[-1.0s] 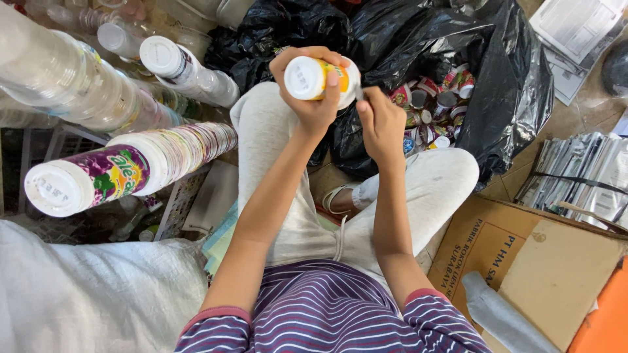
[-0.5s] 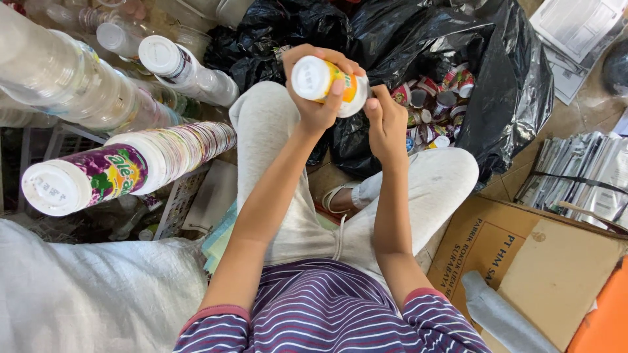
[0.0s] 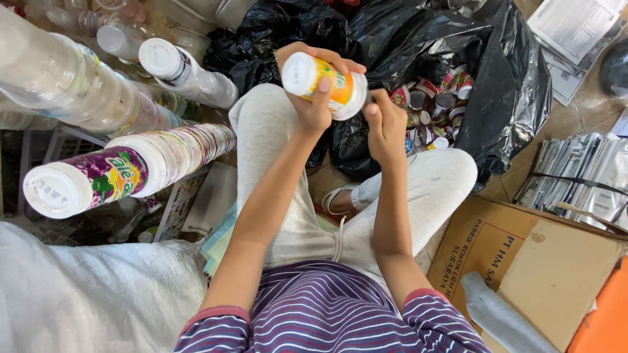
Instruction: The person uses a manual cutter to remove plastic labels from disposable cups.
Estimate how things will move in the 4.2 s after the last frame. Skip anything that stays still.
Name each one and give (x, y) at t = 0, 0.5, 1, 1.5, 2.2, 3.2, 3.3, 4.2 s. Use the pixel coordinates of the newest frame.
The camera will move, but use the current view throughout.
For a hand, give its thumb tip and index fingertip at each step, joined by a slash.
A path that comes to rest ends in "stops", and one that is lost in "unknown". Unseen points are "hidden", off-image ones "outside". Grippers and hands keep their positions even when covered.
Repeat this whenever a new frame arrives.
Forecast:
white plastic cup with yellow-orange label: (326, 85) (328, 85) (321, 82) (323, 85) (321, 88) (59, 145) (89, 139) (105, 141)
red-handled cutter: (369, 98) (371, 100) (363, 106) (363, 113) (386, 94) (200, 120) (205, 116) (226, 109)
left hand: (328, 79)/(313, 57) (331, 76)/(315, 54) (322, 72)/(307, 50) (326, 75)/(310, 53) (331, 84)/(316, 56) (124, 131)/(15, 121) (138, 124)/(52, 114) (155, 142)/(49, 95)
right hand: (370, 102)/(366, 103) (375, 96)/(364, 97) (368, 102)/(354, 95) (382, 97)/(353, 100) (374, 74)/(372, 71) (172, 163)/(140, 105) (184, 160)/(152, 110) (195, 150)/(174, 85)

